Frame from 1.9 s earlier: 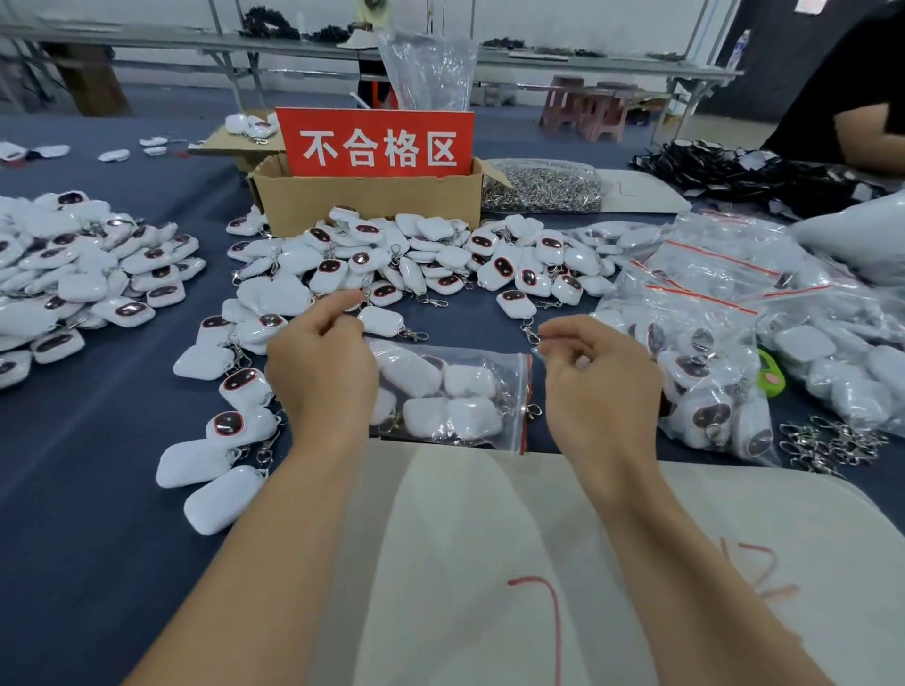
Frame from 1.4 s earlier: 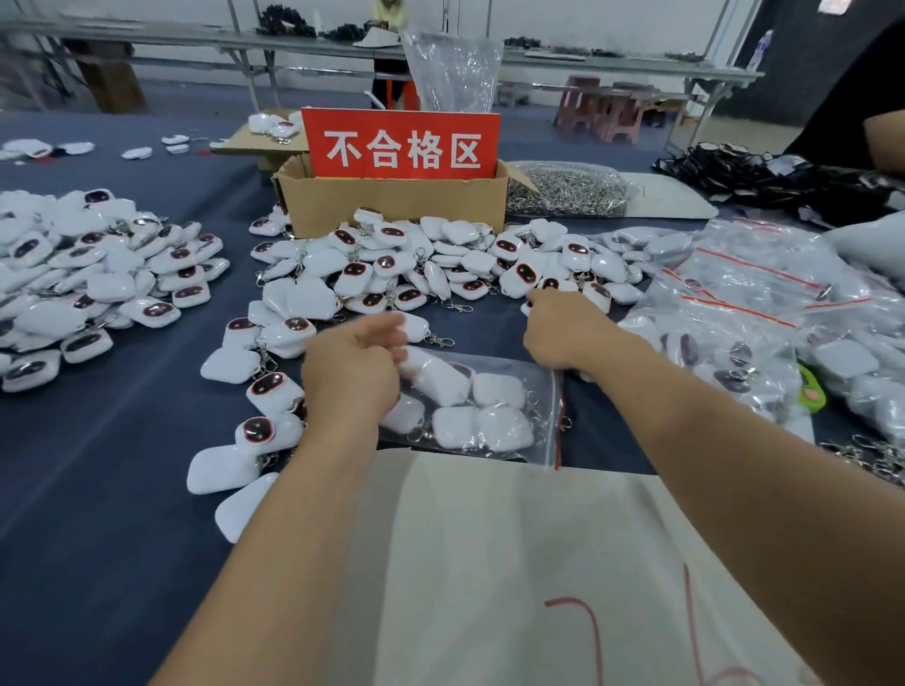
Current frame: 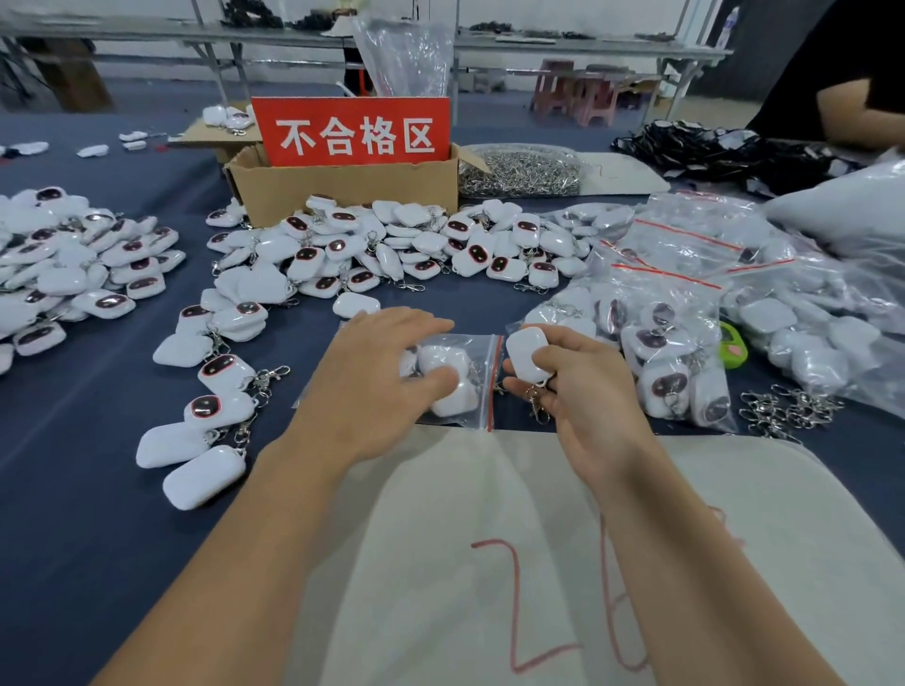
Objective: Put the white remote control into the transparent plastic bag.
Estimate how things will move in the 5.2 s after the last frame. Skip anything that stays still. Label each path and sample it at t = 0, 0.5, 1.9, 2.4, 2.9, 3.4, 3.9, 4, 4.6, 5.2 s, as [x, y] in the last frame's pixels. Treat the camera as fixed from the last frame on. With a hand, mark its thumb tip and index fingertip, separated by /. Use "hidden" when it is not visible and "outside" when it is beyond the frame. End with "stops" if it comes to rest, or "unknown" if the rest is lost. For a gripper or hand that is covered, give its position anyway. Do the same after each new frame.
white keychain remote control: [529, 354] [531, 341] [486, 354] [479, 350] [496, 338] [495, 343] [505, 330] [499, 326] [490, 325] [484, 327]
transparent zip bag of remotes: [424, 379] [421, 379] [366, 372] stops
left hand: [447, 374]/[453, 324] [344, 348]/[384, 328] [479, 344]/[482, 296] [475, 342]/[475, 306] [483, 353]/[495, 321] [471, 352]/[494, 321] [511, 335]/[514, 298] [492, 317]/[503, 323] [490, 354]/[490, 286] [472, 306]/[476, 357]
right hand: [535, 368]/[513, 338] [536, 361]/[530, 333] [497, 368]/[488, 349] [470, 379]/[473, 346] [509, 359]/[497, 327] [497, 345]/[489, 328] [521, 312]/[502, 311] [520, 300]/[493, 326] [506, 328]/[495, 355] [501, 339]/[498, 353]

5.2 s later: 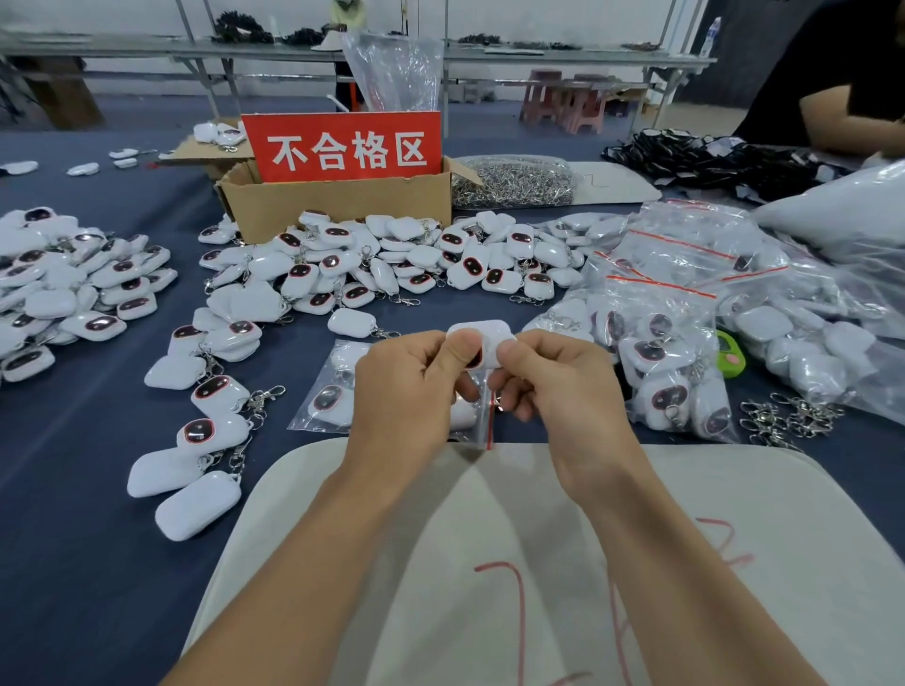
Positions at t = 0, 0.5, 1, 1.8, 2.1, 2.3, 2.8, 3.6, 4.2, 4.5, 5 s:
white keychain remote control: [481, 344] [489, 339] [505, 334] hidden hidden hidden hidden hidden hidden hidden hidden
white keychain remote control: [465, 272] [465, 272] [465, 272] [465, 272] [465, 272] [465, 272] [456, 274] [463, 305] [519, 365] stops
transparent zip bag of remotes: [361, 393] [361, 393] [361, 393] [368, 388] [376, 387] [374, 388] [367, 377] [367, 381] [377, 378] [356, 380] [356, 380]
left hand: [468, 323]/[473, 374] [479, 354]/[496, 335] [496, 356]/[490, 339] [457, 368]/[471, 302] [491, 393]/[504, 335] [479, 396]/[467, 294] [428, 394]/[458, 288] [441, 396]/[456, 297] [507, 369]/[534, 331] [496, 348]/[528, 328] [492, 345]/[512, 318]
right hand: [498, 354]/[495, 370] [509, 341]/[495, 330] [525, 332]/[514, 349] [495, 365]/[474, 359] [512, 375]/[476, 377] [492, 335]/[465, 318] [446, 317]/[446, 279] [481, 321]/[458, 294] [507, 394]/[499, 367] [506, 377]/[490, 346] [515, 363]/[496, 351]

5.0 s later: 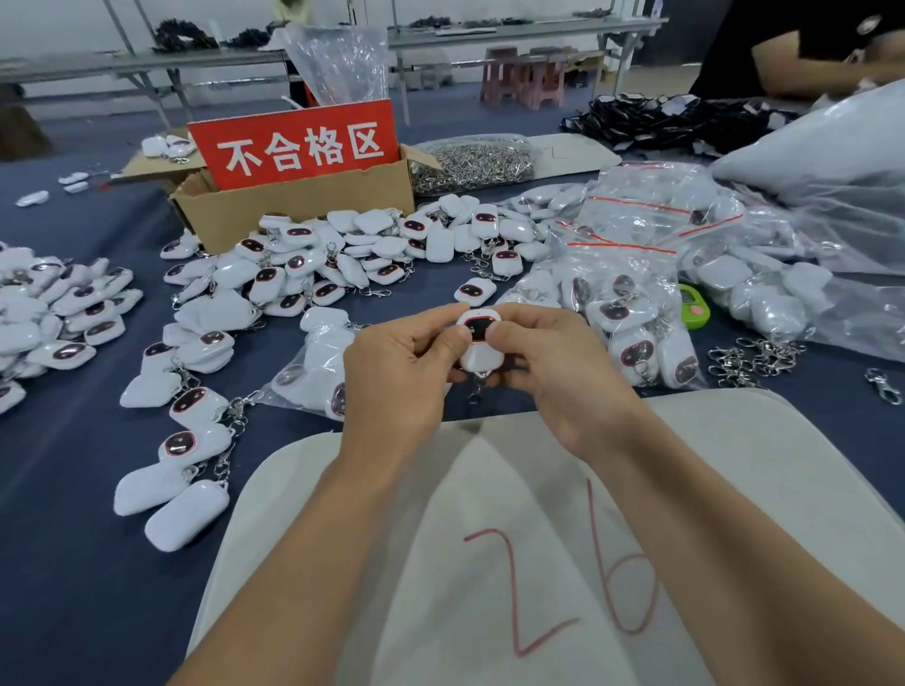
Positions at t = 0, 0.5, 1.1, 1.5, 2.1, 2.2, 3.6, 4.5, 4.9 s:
white keychain remote control: [479, 341] [481, 346] [473, 335] [475, 343] [474, 339] [474, 337] [491, 321] [468, 334] [479, 325]
left hand: [460, 326]/[475, 296] [475, 322]/[485, 309] [459, 315]/[469, 299] [449, 323]/[473, 309] [452, 360]/[475, 297] [452, 358]/[475, 290] [480, 330]/[490, 307] [467, 325]/[470, 344] [488, 349]/[472, 280]
right hand: [485, 340]/[464, 330] [485, 338]/[459, 331] [469, 359]/[454, 325] [472, 367]/[456, 335] [472, 340]/[479, 322] [480, 332]/[481, 309] [499, 298]/[496, 353] [488, 332]/[482, 362] [498, 324]/[489, 358]

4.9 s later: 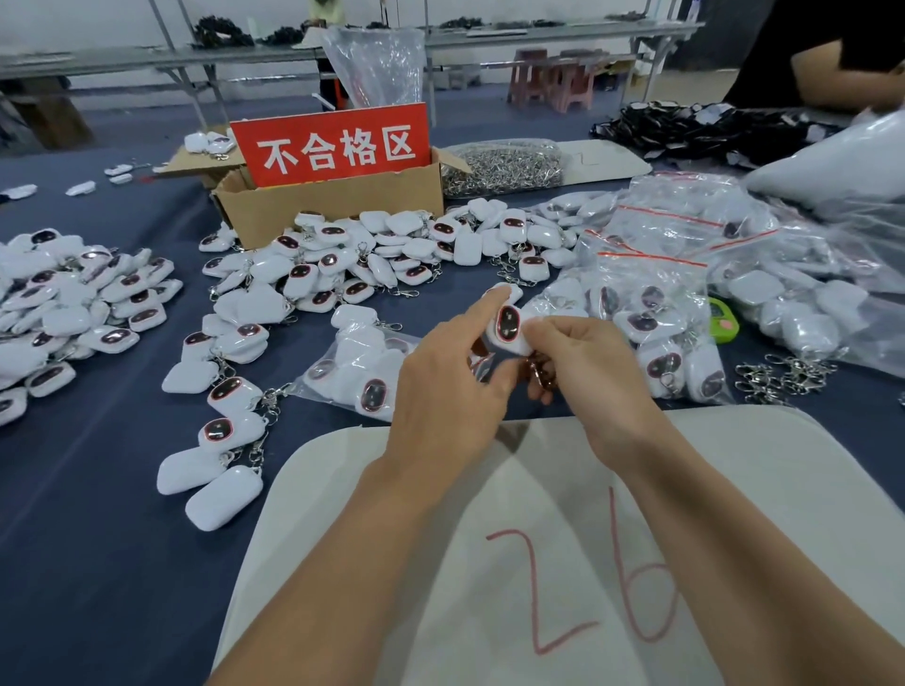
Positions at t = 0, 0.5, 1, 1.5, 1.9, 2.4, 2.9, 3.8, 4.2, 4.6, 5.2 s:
white keychain remote control: [511, 328] [510, 333] [517, 325] [512, 325] [538, 325] [459, 347] hidden hidden hidden hidden hidden
transparent zip bag of remotes: [363, 372] [363, 372] [363, 372] [363, 372] [369, 361] [371, 360] [406, 358] [450, 355] [443, 298] [460, 309] [499, 317]
sealed zip bag full of remotes: [662, 327] [662, 327] [662, 327] [662, 327] [662, 327] [662, 327] [649, 288] [579, 250] stops
left hand: [517, 352]/[504, 285] [512, 352]/[508, 305] [513, 321]/[510, 289] [506, 341]/[507, 289] [482, 348]/[463, 298] [455, 339]/[473, 321] [464, 352]/[473, 356] [419, 322]/[449, 302] [397, 245]/[425, 215] [406, 263]/[419, 263] [421, 261]/[420, 251]
right hand: [527, 328]/[517, 361] [530, 350]/[518, 315] [525, 346]/[519, 311] [527, 337]/[542, 327] [542, 340]/[539, 332] [470, 374]/[434, 352] [619, 294]/[648, 262] [498, 387]/[464, 315] [505, 276]/[493, 258] [508, 283]/[500, 288] [543, 263]/[544, 259]

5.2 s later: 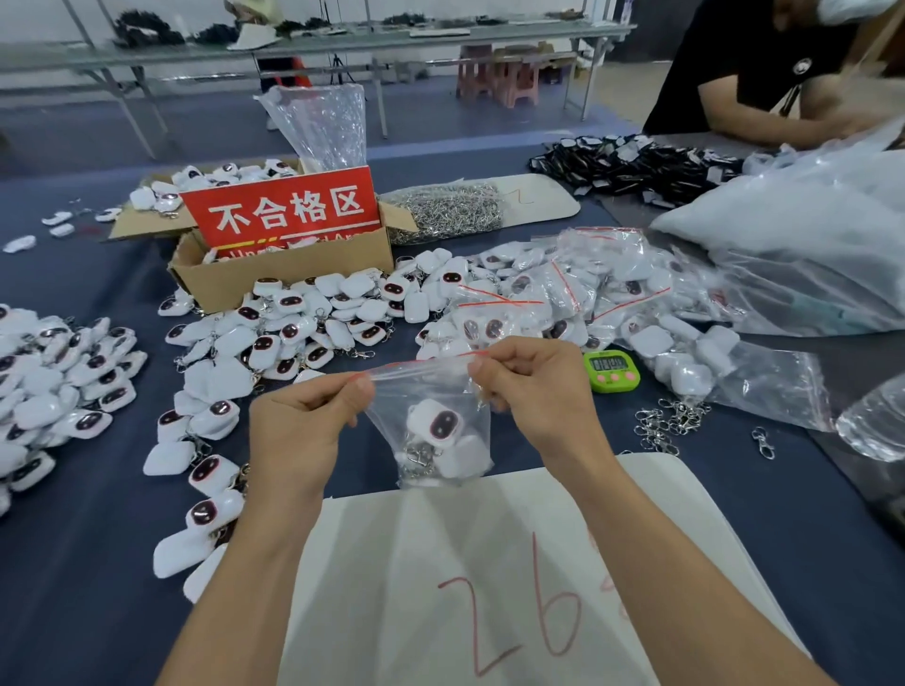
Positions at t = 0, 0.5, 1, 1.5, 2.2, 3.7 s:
transparent zip bag of remotes: [433, 421] [438, 430] [433, 430] [433, 437] [433, 441] [473, 407]
left hand: [368, 376]/[367, 368] [397, 392]/[396, 383] [394, 393]/[390, 384] [414, 394]/[412, 383] [417, 394]/[418, 392] [461, 410]/[457, 397]
right hand: [468, 365]/[466, 368] [461, 386]/[453, 380] [451, 383]/[450, 388] [446, 393]/[443, 391] [440, 394]/[448, 396] [494, 400]/[481, 390]

